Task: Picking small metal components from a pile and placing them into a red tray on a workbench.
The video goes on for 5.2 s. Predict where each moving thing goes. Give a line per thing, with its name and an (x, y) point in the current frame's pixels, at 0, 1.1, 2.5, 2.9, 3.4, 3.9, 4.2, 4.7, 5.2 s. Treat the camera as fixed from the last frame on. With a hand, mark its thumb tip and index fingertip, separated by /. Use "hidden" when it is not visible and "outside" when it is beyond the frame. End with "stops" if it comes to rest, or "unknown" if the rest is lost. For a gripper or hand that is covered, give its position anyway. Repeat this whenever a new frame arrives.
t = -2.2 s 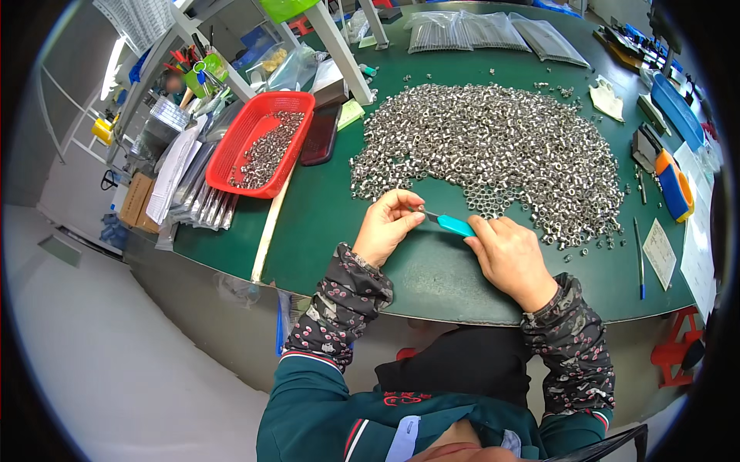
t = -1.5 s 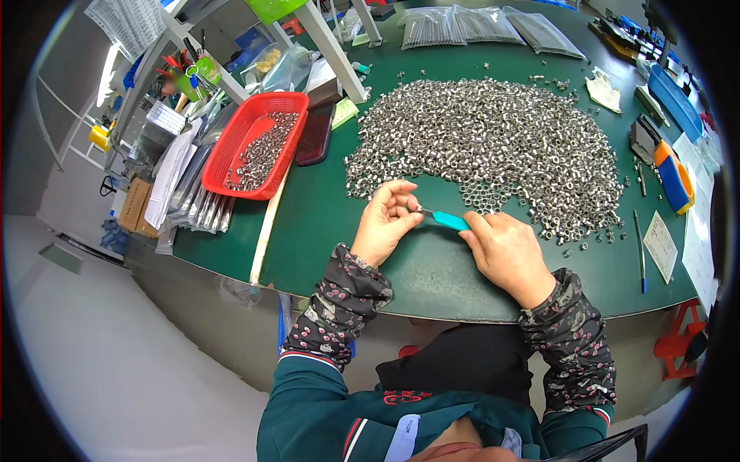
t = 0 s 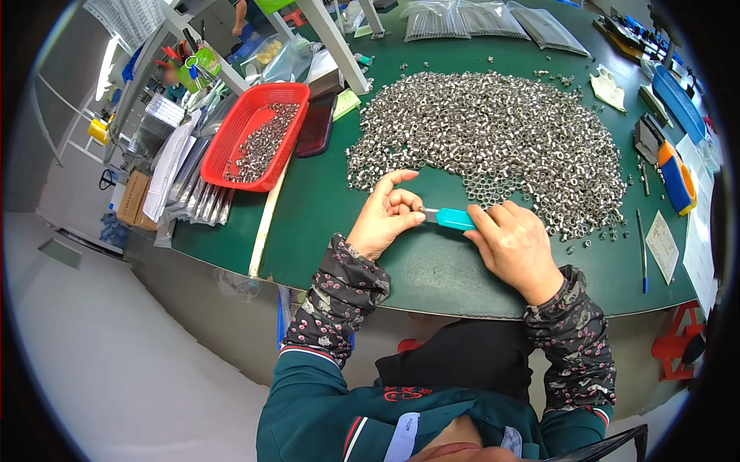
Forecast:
teal utility knife: (460, 219) (475, 197) (480, 199) (469, 211) stops
small metal ring: (421, 210) (420, 211) (432, 198) (425, 196) stops
left hand: (424, 217)/(414, 174) (419, 215)/(411, 173) (430, 197)/(425, 195) (417, 191)/(419, 188) (418, 192)/(426, 191) (418, 193)/(426, 196) stops
right hand: (472, 236)/(474, 213) (483, 218)/(488, 190) (489, 217)/(494, 194) (476, 228)/(481, 205) (472, 229)/(477, 209) (471, 229)/(476, 212) (472, 228)/(477, 208) (476, 228)/(475, 200) unknown

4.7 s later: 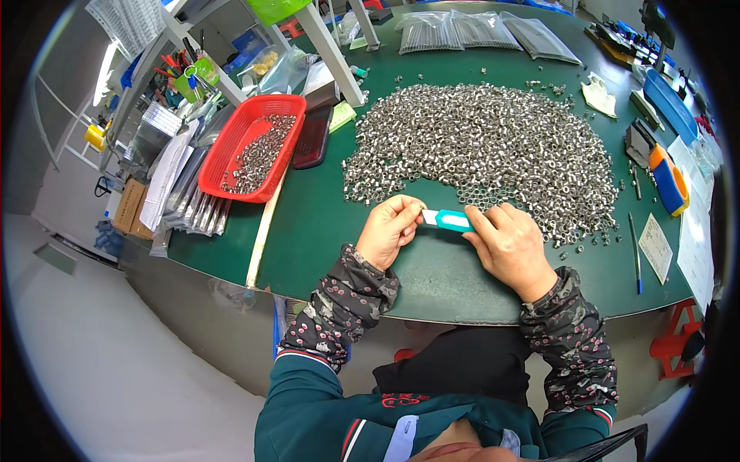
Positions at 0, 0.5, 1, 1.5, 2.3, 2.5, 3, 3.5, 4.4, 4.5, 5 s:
small metal ring: (421, 213) (420, 212) (418, 216) (417, 219) (421, 229) (423, 229) (417, 206) (421, 210) (414, 202) (413, 201) (406, 196)
left hand: (414, 203)/(420, 209) (414, 203)/(420, 210) (415, 201)/(417, 216) (413, 203)/(415, 222) (421, 217)/(425, 229) (424, 216)/(419, 231) (408, 203)/(413, 201) (412, 208)/(415, 203) (404, 200)/(413, 202) (401, 197)/(411, 200) (399, 197)/(407, 192)

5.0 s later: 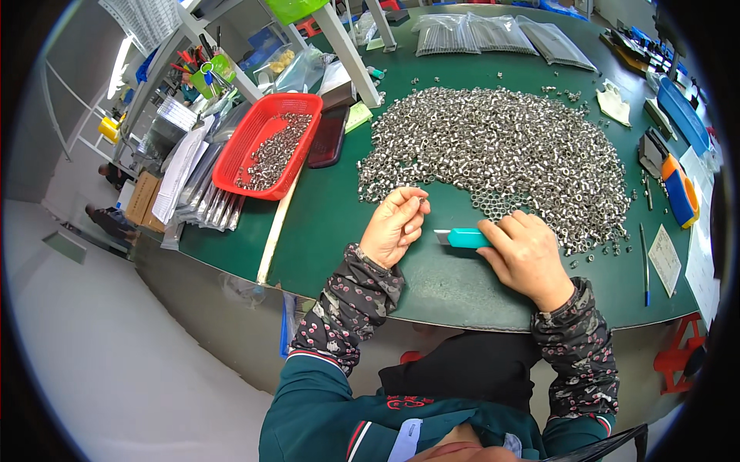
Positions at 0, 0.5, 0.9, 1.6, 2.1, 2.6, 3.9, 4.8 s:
teal utility knife: (472, 238) (472, 237) (474, 230) (475, 218) (513, 189) (505, 194) (478, 218) (474, 223)
small metal ring: (421, 199) (427, 202) (428, 205) (434, 210) hidden hidden hidden hidden
small metal ring: hidden hidden hidden hidden hidden (465, 198) (425, 202) (430, 207)
left hand: (414, 199)/(422, 195) (422, 205)/(427, 196) (424, 206)/(426, 195) (428, 210)/(427, 198) (467, 214)/(462, 208) (462, 204)/(458, 199) (417, 200)/(426, 206) (425, 209)/(430, 200)
right hand: (484, 255)/(484, 233) (482, 251)/(486, 231) (481, 246)/(488, 226) (483, 236)/(488, 212) (516, 205)/(527, 183) (511, 210)/(518, 187) (483, 235)/(491, 210) (481, 238)/(488, 219)

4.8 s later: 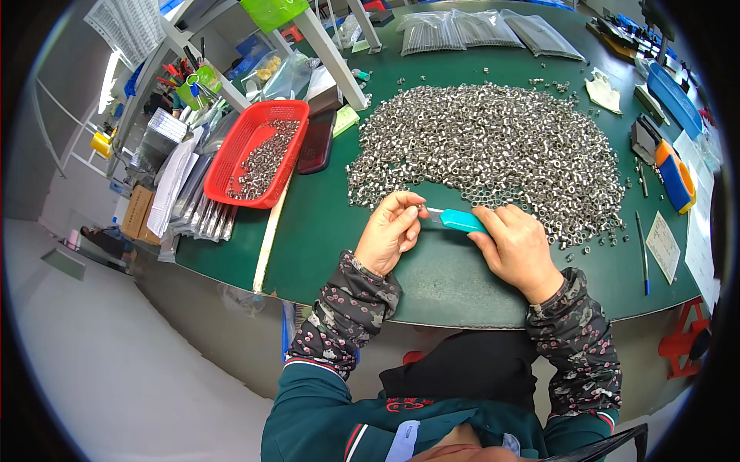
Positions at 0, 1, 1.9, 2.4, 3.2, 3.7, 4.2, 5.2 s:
small metal ring: (420, 208) (422, 210) (422, 216) (421, 217) (421, 217) (420, 219) (418, 227) (427, 238)
left hand: (414, 210)/(419, 200) (417, 212)/(418, 207) (417, 210)/(421, 209) (413, 208)/(421, 211) (414, 206)/(420, 214) (416, 206)/(419, 217) (414, 209)/(417, 225) (433, 227)/(427, 243)
right hand: (473, 236)/(479, 217) (473, 238)/(475, 215) (471, 241)/(471, 220) (471, 240)/(468, 213) (472, 242)/(469, 212) (471, 242)/(468, 213) (471, 244)/(469, 216) (489, 232)/(471, 211)

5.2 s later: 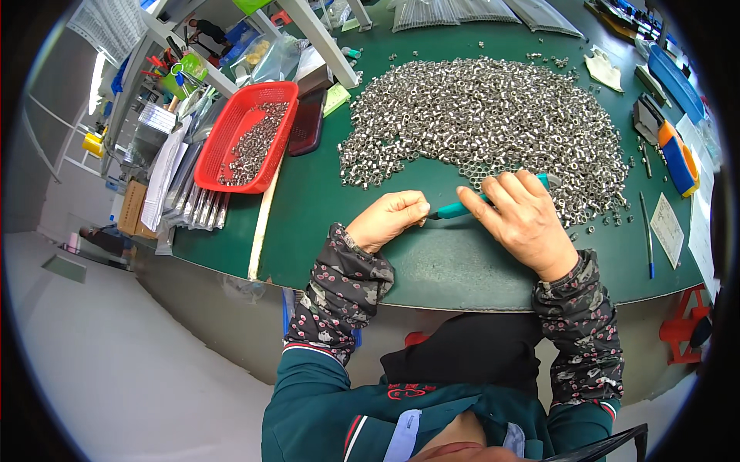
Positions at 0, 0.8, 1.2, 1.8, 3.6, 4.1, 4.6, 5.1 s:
teal utility knife: (459, 208) (460, 205) (459, 205) (461, 207) hidden (465, 207) (513, 157) (505, 162)
small metal ring: (424, 217) (419, 190) (420, 195) (420, 201) (408, 186) (412, 190) hidden hidden
left hand: (430, 206)/(425, 223) (412, 190)/(413, 183) (414, 193)/(416, 187) (412, 196)/(418, 192) (398, 184)/(406, 182) (403, 188)/(409, 181) (440, 192)/(439, 189) (473, 205)/(469, 195)
right hand: (489, 211)/(469, 189) (470, 219)/(471, 199) stops

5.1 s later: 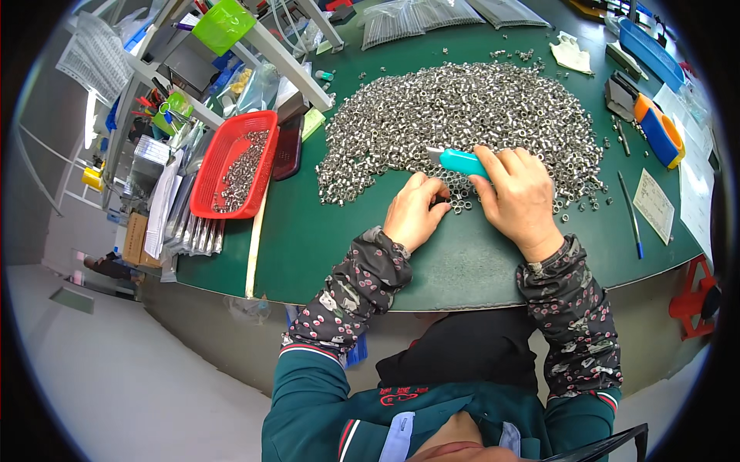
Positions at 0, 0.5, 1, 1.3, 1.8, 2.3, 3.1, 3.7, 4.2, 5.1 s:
teal utility knife: (467, 164) (460, 181) (435, 205) (433, 208) (432, 210) (432, 209) (431, 209) (431, 209) (430, 210) (429, 216)
small metal ring: (445, 201) (397, 198) (391, 198) (395, 201) (395, 204) (395, 205) (395, 205) (397, 206) (394, 208) (395, 223)
left hand: (446, 209)/(442, 200) (395, 201)/(393, 194) (383, 198)/(390, 193) (387, 201)/(393, 196) (386, 201)/(393, 198) (387, 202)/(394, 201) (388, 201)/(396, 203) (388, 200)/(396, 204) (388, 199)/(394, 208) (393, 212)/(394, 225)
right hand: (478, 178)/(478, 148) (470, 194)/(469, 166) (447, 219)/(443, 193) stops

